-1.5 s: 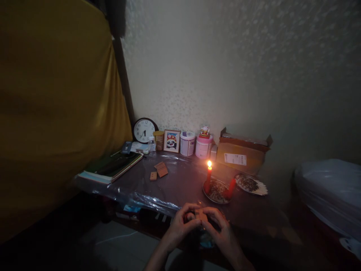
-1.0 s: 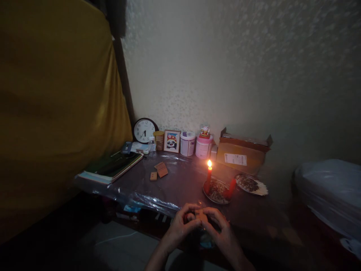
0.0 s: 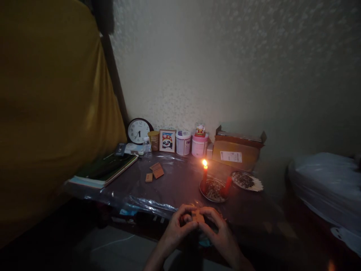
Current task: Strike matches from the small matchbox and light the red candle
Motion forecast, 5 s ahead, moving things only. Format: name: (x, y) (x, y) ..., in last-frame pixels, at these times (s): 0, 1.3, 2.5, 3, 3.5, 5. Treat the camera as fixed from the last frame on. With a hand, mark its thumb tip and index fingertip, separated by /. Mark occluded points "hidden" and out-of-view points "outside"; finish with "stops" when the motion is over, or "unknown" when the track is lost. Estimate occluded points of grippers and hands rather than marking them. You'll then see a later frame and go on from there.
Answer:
small brown matchbox: (197, 218) hidden hidden hidden (189, 214) (193, 214)

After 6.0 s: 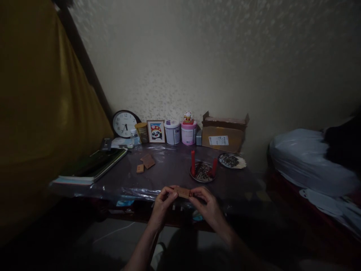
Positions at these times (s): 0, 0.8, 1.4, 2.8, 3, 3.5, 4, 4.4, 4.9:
small brown matchbox: (183, 193) (179, 195) (185, 199) (185, 201) (185, 201) (184, 198) stops
left hand: (176, 194)/(174, 196) (179, 196)/(177, 183) (186, 202)/(182, 185) (185, 204)/(183, 186) (185, 204)/(181, 185) (182, 202)/(179, 184) (177, 197)/(177, 184) (176, 197)/(178, 185) (177, 197)/(180, 185)
right hand: (192, 198)/(191, 194) (193, 198)/(190, 197) (194, 203)/(192, 202) (196, 203)/(194, 204) (196, 203)/(195, 206) (201, 203)/(199, 206) (198, 199)/(197, 198) (194, 201)/(195, 202) (194, 202)/(195, 203)

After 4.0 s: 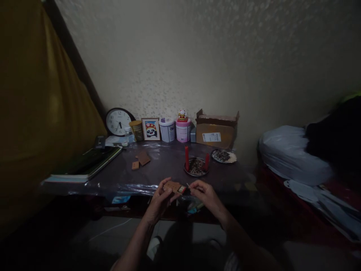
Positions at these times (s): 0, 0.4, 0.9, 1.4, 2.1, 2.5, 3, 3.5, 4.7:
left hand: (171, 188)/(171, 178) (170, 188)/(172, 178) (171, 189)/(174, 178) (169, 185)/(175, 178) (173, 186)/(177, 180) (174, 187)/(176, 183) (175, 188)/(176, 182) (178, 191)/(179, 183) (181, 194)/(180, 183)

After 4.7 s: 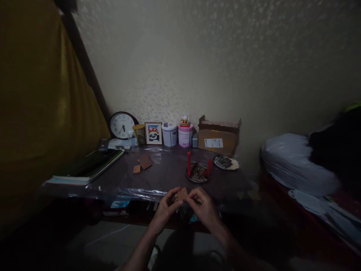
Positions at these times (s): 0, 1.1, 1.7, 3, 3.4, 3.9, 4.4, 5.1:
left hand: (182, 201)/(182, 189) (179, 199)/(181, 190) (179, 200)/(182, 192) (179, 199)/(182, 192) (180, 199)/(181, 192) (180, 199)/(181, 192) (179, 198)/(180, 192) (177, 195)/(178, 191)
right hand: (188, 197)/(189, 200) (191, 194)/(192, 194) (192, 193)/(192, 187) (195, 189)/(195, 191) (194, 190)/(194, 192) (194, 190)/(194, 193) (193, 190)/(193, 193) (191, 190)/(190, 192)

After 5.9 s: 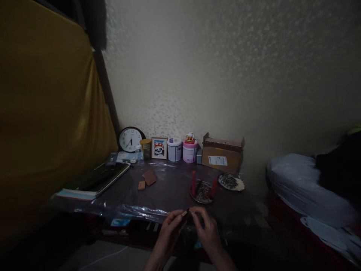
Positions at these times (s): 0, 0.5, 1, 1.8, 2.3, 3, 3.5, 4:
small brown matchbox: (185, 215) (178, 220) (177, 223) (180, 225) (179, 227) (167, 231) (163, 238) (165, 237)
wooden matchstick: hidden hidden (185, 219) (186, 220) (190, 219) (198, 209) (201, 208) (202, 206)
left hand: (181, 216)/(183, 212) (173, 223)/(175, 220) (172, 227)/(175, 222) (175, 229)/(178, 225) (175, 228)/(176, 225) (161, 234)/(165, 231) (158, 237)/(161, 233) (158, 238)/(162, 235)
right hand: (194, 214)/(191, 213) (189, 221)/(184, 218) (196, 221)/(192, 217) (195, 225)/(191, 224) (197, 218)/(194, 218) (206, 212)/(202, 213) (208, 210)/(205, 211) (207, 208)/(206, 209)

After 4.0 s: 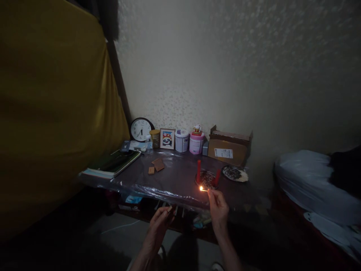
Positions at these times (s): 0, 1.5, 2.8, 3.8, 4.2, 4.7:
small brown matchbox: (171, 212) (171, 213) (183, 176) (179, 180) stops
wooden matchstick: (205, 190) (207, 176) (210, 156) (205, 157) stops
left hand: (166, 212)/(169, 210) (167, 212)/(170, 211) (180, 174)/(182, 174) (177, 177)/(178, 177) stops
right hand: (210, 193)/(208, 193) (212, 180)/(213, 179) (214, 158)/(214, 159) (210, 159)/(210, 160) (209, 159)/(209, 160) (206, 160)/(207, 161)

